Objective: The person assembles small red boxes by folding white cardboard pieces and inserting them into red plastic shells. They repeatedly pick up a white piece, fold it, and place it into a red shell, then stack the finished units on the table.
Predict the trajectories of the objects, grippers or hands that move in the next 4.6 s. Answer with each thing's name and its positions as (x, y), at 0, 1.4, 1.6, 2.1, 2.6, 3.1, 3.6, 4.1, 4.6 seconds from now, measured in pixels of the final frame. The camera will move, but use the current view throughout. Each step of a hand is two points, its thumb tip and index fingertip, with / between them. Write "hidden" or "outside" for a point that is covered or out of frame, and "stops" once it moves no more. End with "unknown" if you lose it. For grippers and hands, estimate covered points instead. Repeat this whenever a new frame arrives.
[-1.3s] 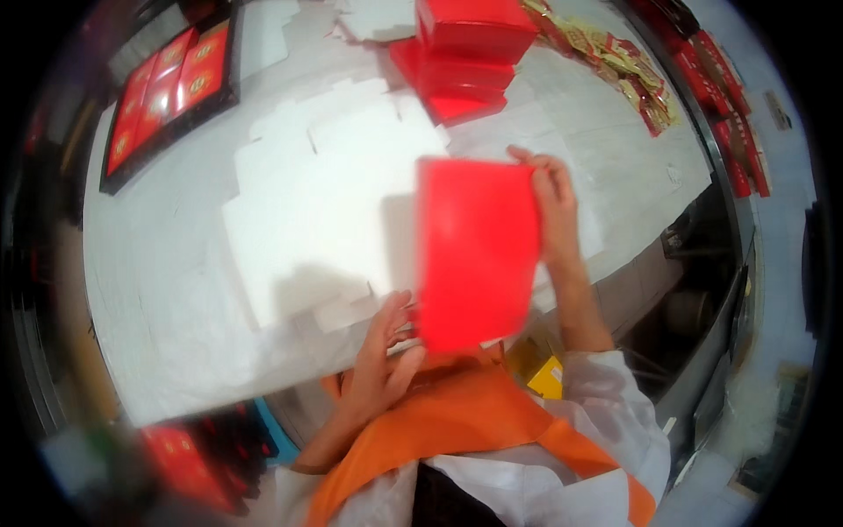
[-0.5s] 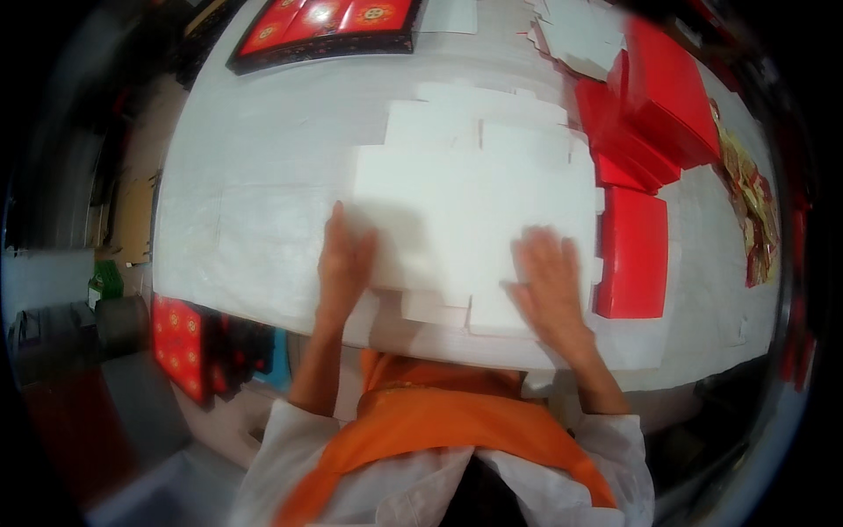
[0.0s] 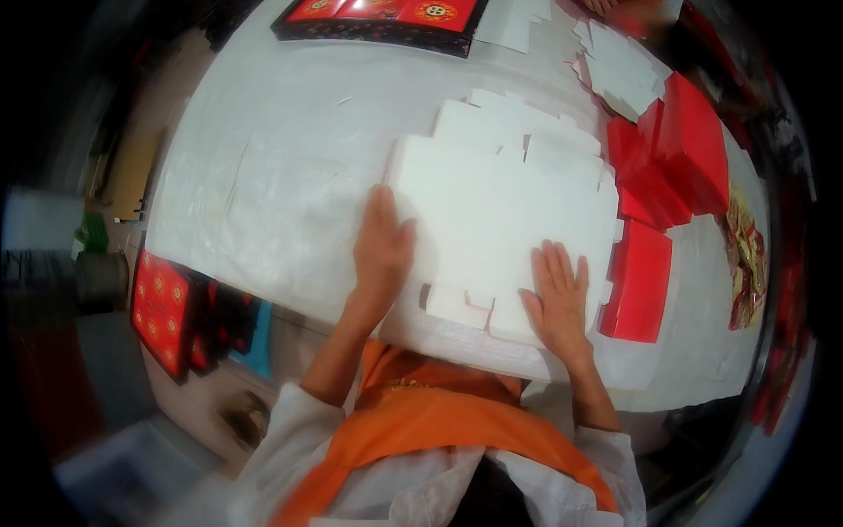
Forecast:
red folding box with white inside: (494, 231) (509, 229) (521, 217) (515, 299) (508, 334) (508, 338) (506, 344) (502, 354) (503, 356)
left hand: (408, 223)/(388, 190) (409, 210)/(409, 186) (399, 222)/(413, 184) (437, 297)/(445, 188) (492, 295)/(490, 260) (491, 310)/(482, 293) (497, 316)/(495, 296) (503, 322)/(501, 305) (506, 325)/(506, 311)
right hand: (528, 292)/(542, 253) (544, 288)/(553, 257) (619, 270)/(641, 248) (613, 310)/(618, 279) (580, 322)/(570, 297) (551, 296)/(526, 286) (544, 303)/(516, 291) (543, 317)/(519, 294) (536, 327)/(513, 300)

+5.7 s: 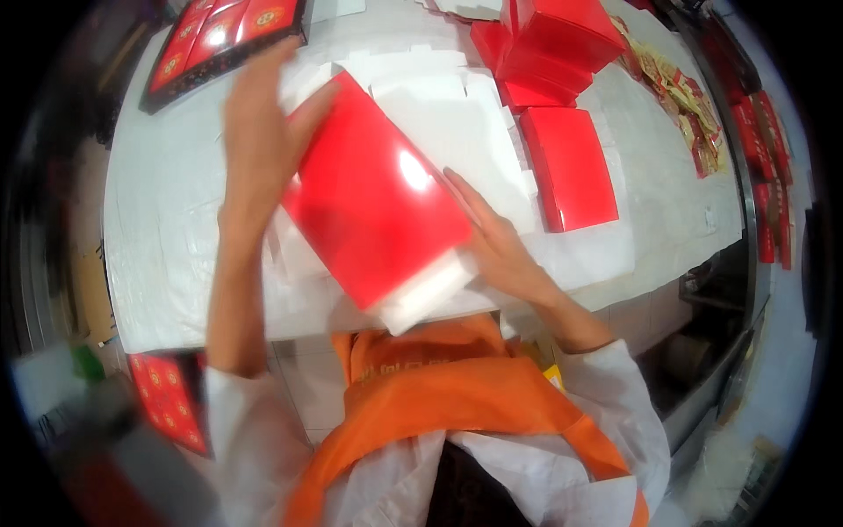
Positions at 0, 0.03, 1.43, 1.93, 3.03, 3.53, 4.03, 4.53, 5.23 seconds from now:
red folding box with white inside: (375, 194) (383, 177) (342, 144) (334, 152) (333, 162) (345, 166) (437, 248) (428, 297) (427, 299)
left hand: (315, 76)/(301, 63) (314, 95)/(304, 83) (394, 209)/(380, 184) (395, 215)/(375, 190) (385, 219)/(371, 194) (393, 228)/(389, 201) (391, 375)/(405, 366) (368, 265)/(371, 258) (386, 256)/(379, 245)
right hand: (463, 226)/(452, 170) (463, 216)/(455, 163) (428, 190)/(423, 148) (417, 200)/(416, 158) (410, 227)/(403, 178) (436, 225)/(421, 183) (474, 229)/(512, 162) (477, 259)/(470, 237) (471, 236)/(472, 219)

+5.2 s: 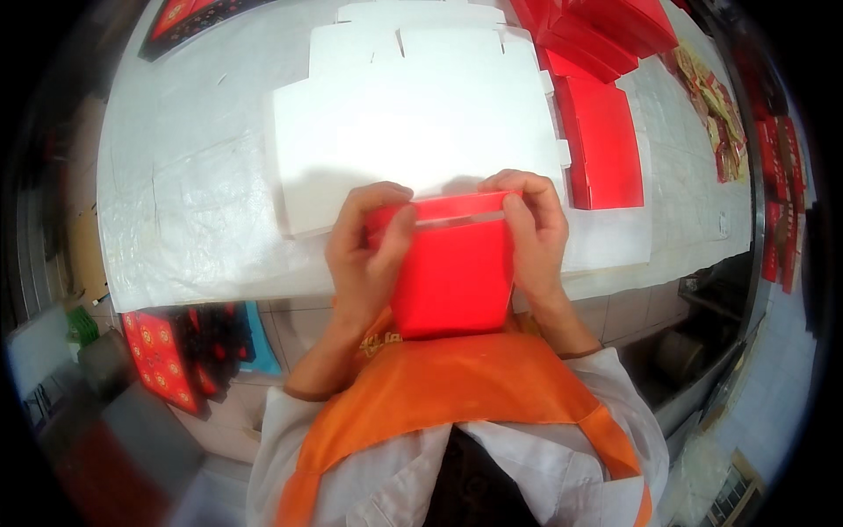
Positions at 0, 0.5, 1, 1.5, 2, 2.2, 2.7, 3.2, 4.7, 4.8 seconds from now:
red folding box with white inside: (449, 266) (456, 265) (470, 267) (407, 105) (403, 123) (401, 123) (415, 188) (422, 201) (480, 281) (480, 278)
yellow and red snack packet: hidden hidden hidden (735, 104) (689, 65) (694, 78) (572, 68) (462, 103) hidden hidden
left hand: (406, 214)/(399, 201) (399, 217)/(402, 216) (420, 247)/(397, 223) (312, 111)/(308, 105) (322, 136)/(287, 130) (323, 135)/(303, 117) (340, 236)/(323, 217) (359, 256)/(347, 225) (436, 249)/(389, 226) (439, 244)/(392, 215)
right hand: (503, 201)/(506, 182) (514, 197)/(499, 194) (498, 212)/(494, 213) (664, 79)/(671, 75) (672, 57)/(678, 58) (721, 102)/(712, 93) (649, 93)/(622, 72) (487, 92)/(471, 94) (530, 230)/(545, 210) (533, 224)/(543, 205)

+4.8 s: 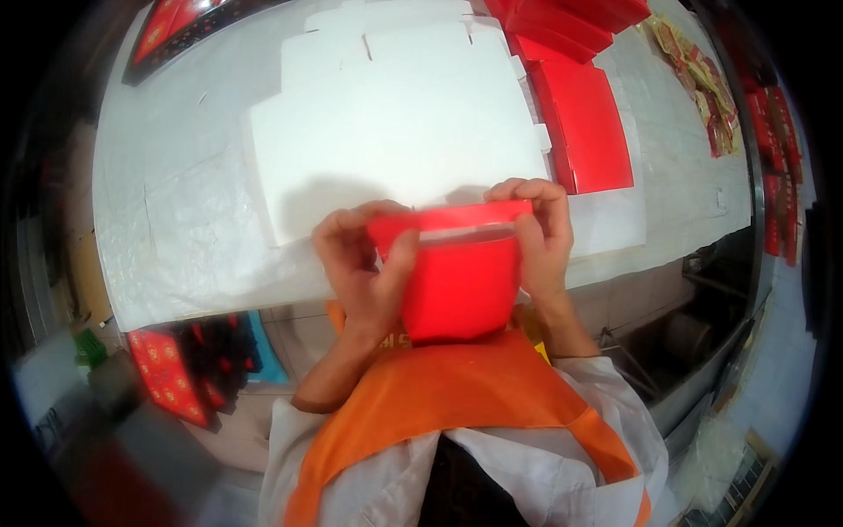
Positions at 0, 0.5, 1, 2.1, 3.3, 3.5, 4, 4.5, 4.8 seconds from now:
red folding box with white inside: (456, 273) (459, 273) (458, 270) (467, 266) (608, 119) stops
red folding box with white inside: (395, 132) (395, 132) (395, 132) (395, 132) (386, 120) (391, 121) (387, 121) (333, 100) (376, 155)
left hand: (414, 241)/(363, 217) (410, 244)/(404, 208) (414, 242)/(413, 216) (438, 281)/(401, 218) (268, 163)/(248, 142) (266, 159)/(250, 140) (251, 137)/(245, 129) (177, 149)/(177, 118) (182, 231)/(216, 175)
right hand: (511, 213)/(519, 193) (521, 206)/(517, 198) (518, 202)/(513, 195) (540, 244)/(547, 196) (440, 169)/(434, 123) (440, 168)/(435, 122) (438, 165)/(434, 122) (536, 97)/(549, 63) (545, 117)/(534, 99)

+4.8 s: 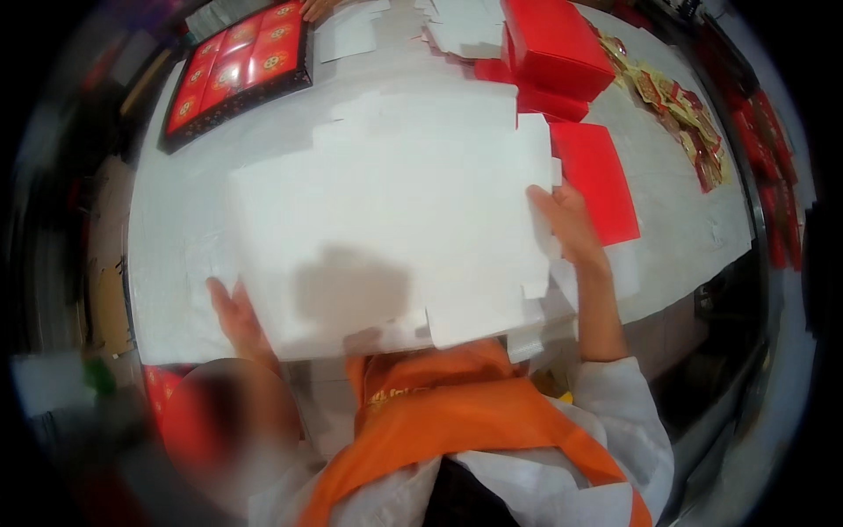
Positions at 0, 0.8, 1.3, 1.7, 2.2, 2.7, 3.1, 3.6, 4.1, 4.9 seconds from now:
red folding box with white inside: (395, 231) (442, 285) (440, 299) (440, 306) (440, 311) (441, 313) (437, 301) (439, 303) (417, 286) (366, 181)
left hand: (235, 276)/(264, 236) (393, 272)/(380, 253) (406, 286)/(396, 278) (414, 283)/(409, 269) (422, 284)/(420, 272) (423, 283)/(424, 275) (403, 264)/(406, 257) (407, 269)/(408, 261) (378, 241)/(378, 237) (410, 251)/(406, 225)
right hand: (531, 190)/(523, 175) (470, 221)/(454, 220) (446, 248)/(424, 236) (445, 250)/(419, 243) (446, 263)/(425, 247) (447, 275)/(425, 247) (465, 274)/(433, 249) (462, 272)/(433, 256) (477, 303)/(449, 252) (443, 245)/(449, 194)

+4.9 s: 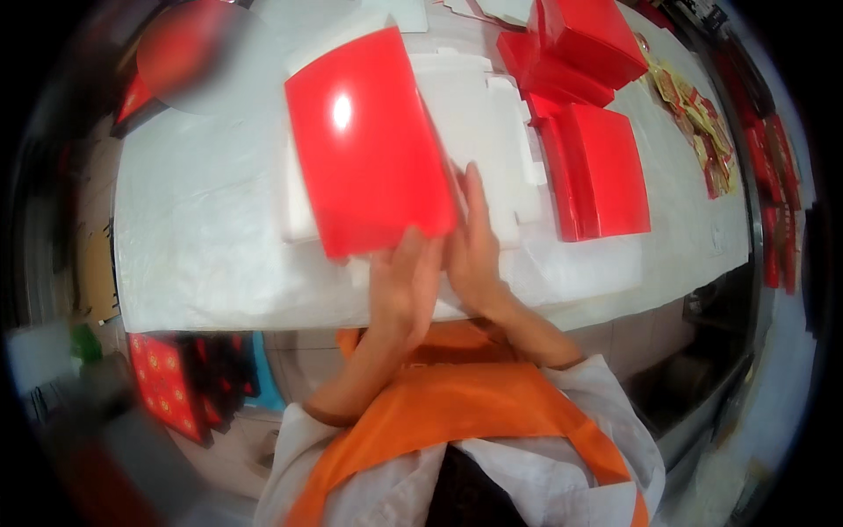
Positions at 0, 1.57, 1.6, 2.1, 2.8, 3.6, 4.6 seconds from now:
red folding box with white inside: (371, 145) (363, 173) (370, 175) (453, 270) (443, 300) (446, 299) (395, 152)
left hand: (420, 227)/(416, 197) (418, 236)/(421, 213) (427, 247)/(430, 224) (367, 344)/(370, 328) (400, 271)/(377, 261) (393, 258)/(398, 258) (331, 149)/(320, 142)
right hand: (454, 222)/(465, 168) (444, 251)/(440, 196) (455, 238)/(453, 184) (497, 235)/(525, 176) (495, 238)/(493, 231) (494, 238)/(478, 235) (672, 124)/(680, 115)

